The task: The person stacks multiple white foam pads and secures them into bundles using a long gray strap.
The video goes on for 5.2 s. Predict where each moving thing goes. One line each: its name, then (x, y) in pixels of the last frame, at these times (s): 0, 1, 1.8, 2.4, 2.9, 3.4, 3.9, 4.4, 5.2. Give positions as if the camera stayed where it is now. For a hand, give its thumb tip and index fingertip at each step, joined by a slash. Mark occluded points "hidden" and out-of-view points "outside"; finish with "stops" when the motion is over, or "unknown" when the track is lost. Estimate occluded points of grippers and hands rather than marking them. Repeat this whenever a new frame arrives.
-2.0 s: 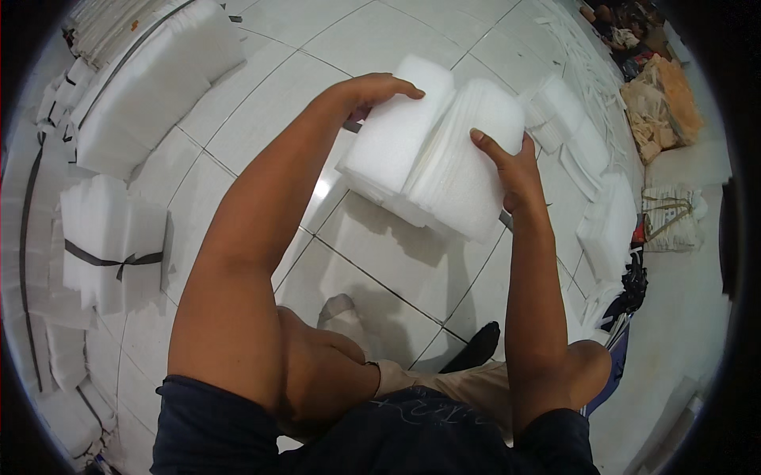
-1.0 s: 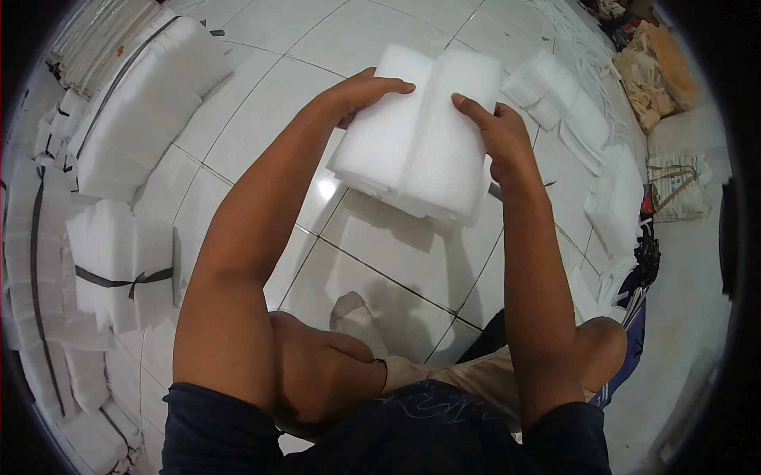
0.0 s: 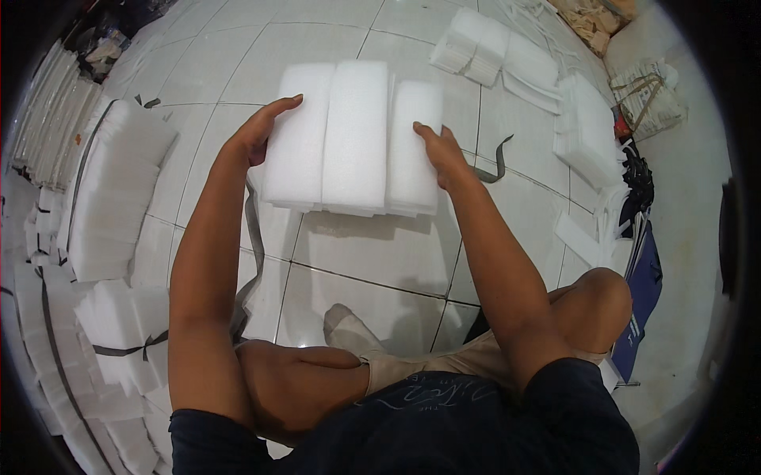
single white foam sheet: (578, 237) (584, 238) (501, 191) (496, 233) (509, 240) (509, 242) (504, 241) (503, 236) (495, 199)
small bunch of white foam sheets: (530, 91) (530, 91) (530, 91) (530, 91) (530, 91) (530, 91) (530, 91) (522, 73) (589, 185)
left hand: (304, 97)/(303, 115) (183, 2)/outside (518, 215)/(505, 204) (501, 229)/(488, 223) (504, 229)/(495, 220) (508, 230)/(497, 221) (505, 233)/(493, 222) (508, 227)/(496, 220) (485, 207)/(484, 199)
right hand: (415, 126)/(434, 128) (569, 226)/(574, 199) (519, 187)/(513, 176) (512, 96)/(509, 66) (525, 66)/(532, 42) (522, 70)/(529, 44) (508, 98)/(514, 68) (518, 91)/(519, 64) (595, 195)/(578, 178)

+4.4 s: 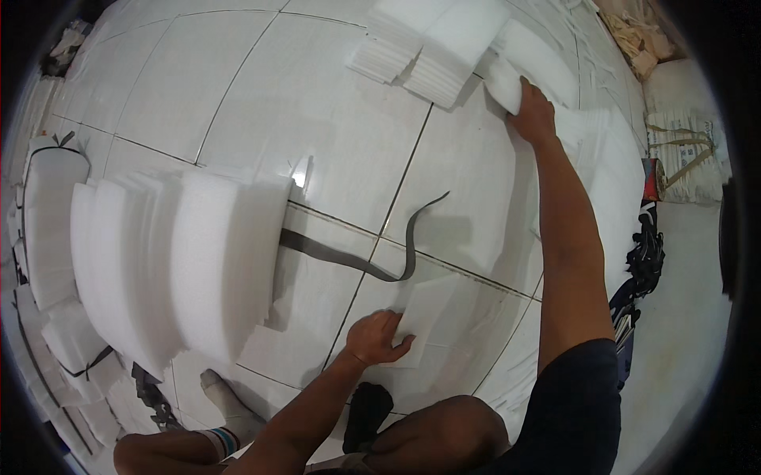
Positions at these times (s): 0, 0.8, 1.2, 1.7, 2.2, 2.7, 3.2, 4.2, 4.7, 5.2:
large stack of white foam pads: (178, 264) (178, 264) (178, 264) (178, 264) (178, 264) (178, 264) (164, 262) (164, 266) (162, 261) (160, 257)
long gray strap: (331, 255) (331, 255) (331, 255) (331, 255) (331, 255) (331, 255) (331, 255) (331, 255) (331, 255) (322, 279)
single white foam sheet: (421, 321) (408, 298) (362, 288) hidden hidden hidden hidden hidden hidden hidden
small bunch of white foam sheets: (514, 93) (532, 333) (438, 353) (416, 321) (405, 316) (378, 339) (209, 288) hidden hidden hidden
left hand: (413, 334)/(395, 324) (376, 314)/(383, 296) (355, 308)/(357, 286) (402, 379)/(380, 305) (378, 356)/(390, 301) (360, 440)/(284, 292) (91, 241)/(115, 216) (119, 279)/(77, 204) unknown
right hand: (508, 112)/(520, 72) (545, 357)/(542, 303) (463, 378)/(453, 317) (404, 379)/(438, 316) (382, 382)/(419, 300) (347, 405)/(372, 321) (204, 320)/(238, 273) (190, 318)/(236, 264) (419, 274)/(424, 235) (410, 313)/(423, 294)

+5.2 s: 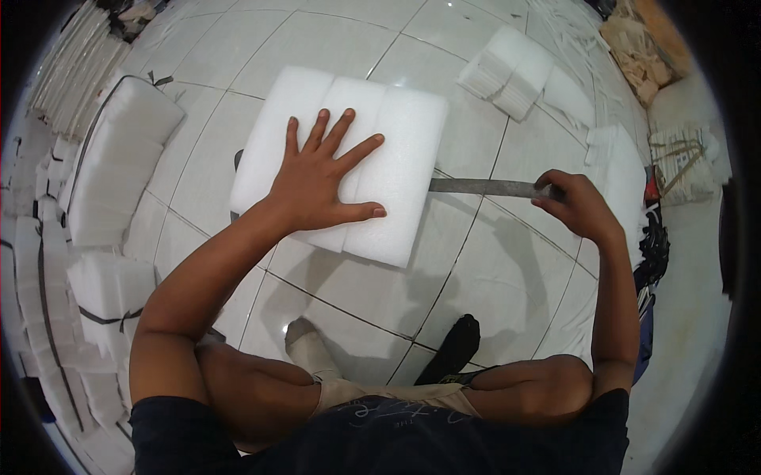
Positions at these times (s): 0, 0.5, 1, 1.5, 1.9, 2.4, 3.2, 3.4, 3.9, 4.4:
large stack of white foam pads: (342, 164) (344, 161) (331, 164) (336, 163) (341, 160) (362, 174) (384, 176) (389, 169) (386, 171) (376, 170)
long gray strap: (487, 188) (419, 125) (265, 152) (265, 130) (382, 132) (360, 160) (362, 145) (380, 98) (389, 128) (390, 130)
left hand: (375, 213)/(378, 139) (390, 199)/(360, 104) (251, 162)/(239, 142) (236, 126)/(230, 141) (281, 124)/(259, 116) (353, 121)/(337, 88) (390, 125)/(391, 110) (386, 125)/(386, 117) (398, 149)/(389, 144) (392, 147)/(386, 150)
right hand: (542, 201)/(546, 192) (391, 149)/(385, 132) (380, 158)/(355, 142) (374, 159)/(352, 144) (361, 150)/(347, 138) (352, 136)/(343, 130) (414, 99)/(418, 97) (409, 107)/(415, 105) (406, 134)/(419, 126) (422, 158)/(432, 120)

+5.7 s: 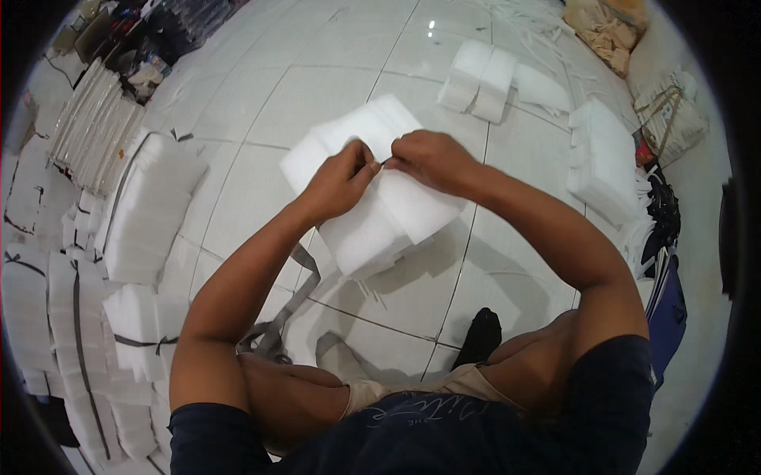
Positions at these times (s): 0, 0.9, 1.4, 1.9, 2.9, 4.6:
large stack of white foam pads: (372, 188) (408, 215) (417, 199) (376, 170) (388, 171) (357, 179)
long gray strap: (383, 165) (390, 220) (414, 179) (329, 153) (347, 155) (261, 243)
left hand: (377, 166)/(368, 167) (381, 192)/(380, 204) (415, 171)/(416, 175) (387, 141)/(388, 144) (405, 158)/(403, 163) (247, 146)/(246, 141)
right hand: (393, 166)/(405, 160) (415, 256)/(413, 252) (412, 154)/(410, 152) (400, 145)/(385, 130) (412, 166)/(410, 160) (354, 184)/(361, 193)

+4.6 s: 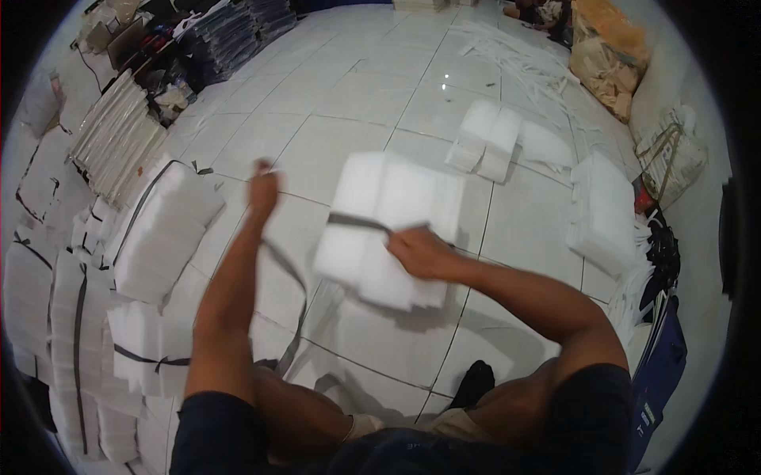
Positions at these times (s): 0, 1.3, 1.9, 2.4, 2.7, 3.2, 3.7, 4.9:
large stack of white foam pads: (390, 232) (220, 191) (206, 264) stops
long gray strap: (291, 271) (271, 326) (314, 318) (383, 301) (416, 294) (465, 205) (469, 208) (430, 213)
left hand: (297, 181)/(297, 176) (347, 326)/(349, 322) (304, 282)/(298, 280) (435, 256)/(451, 247) (442, 282)/(443, 245) (339, 210)/(337, 217) (462, 165)/(454, 162) (396, 278)/(399, 257)
right hand: (388, 236)/(392, 245) (259, 189)/(260, 189) (427, 239)/(433, 230) (411, 297)/(420, 285) (452, 246)/(453, 260) (574, 198)/(567, 203) (502, 196)/(513, 170) (529, 282)/(531, 261)

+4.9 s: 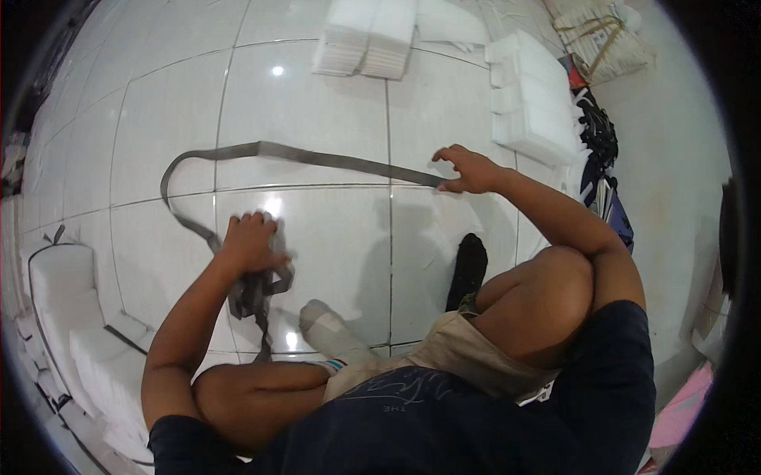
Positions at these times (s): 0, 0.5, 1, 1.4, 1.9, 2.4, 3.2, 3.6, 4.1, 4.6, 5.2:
long gray strap: (279, 151) (291, 165) (356, 169) stops
double stack of white foam pads: (366, 36) (366, 36) (366, 36) (378, 20) (381, 37) (309, 167) (294, 117) (296, 121) (305, 118) (295, 125) (298, 123)
left hand: (281, 256)/(270, 226) (189, 309)/(175, 290) outside/(270, 22) (327, 11)/(323, 30) (334, 31)/(333, 47) (241, 217)/(243, 216) (240, 139)/(255, 146) (259, 140)/(261, 148) (233, 168)/(238, 165) (251, 149)/(255, 155) (249, 133)/(254, 142)
right hand: (443, 192)/(436, 163) (438, 168)/(434, 164) (425, 19)/(417, 39) (394, 18)/(386, 42) (403, 30)/(380, 43) (386, 165)/(363, 149) (333, 121)/(335, 110) (332, 128)/(332, 113) (367, 108)/(346, 95) (332, 132)/(336, 110) (313, 130)/(331, 117)

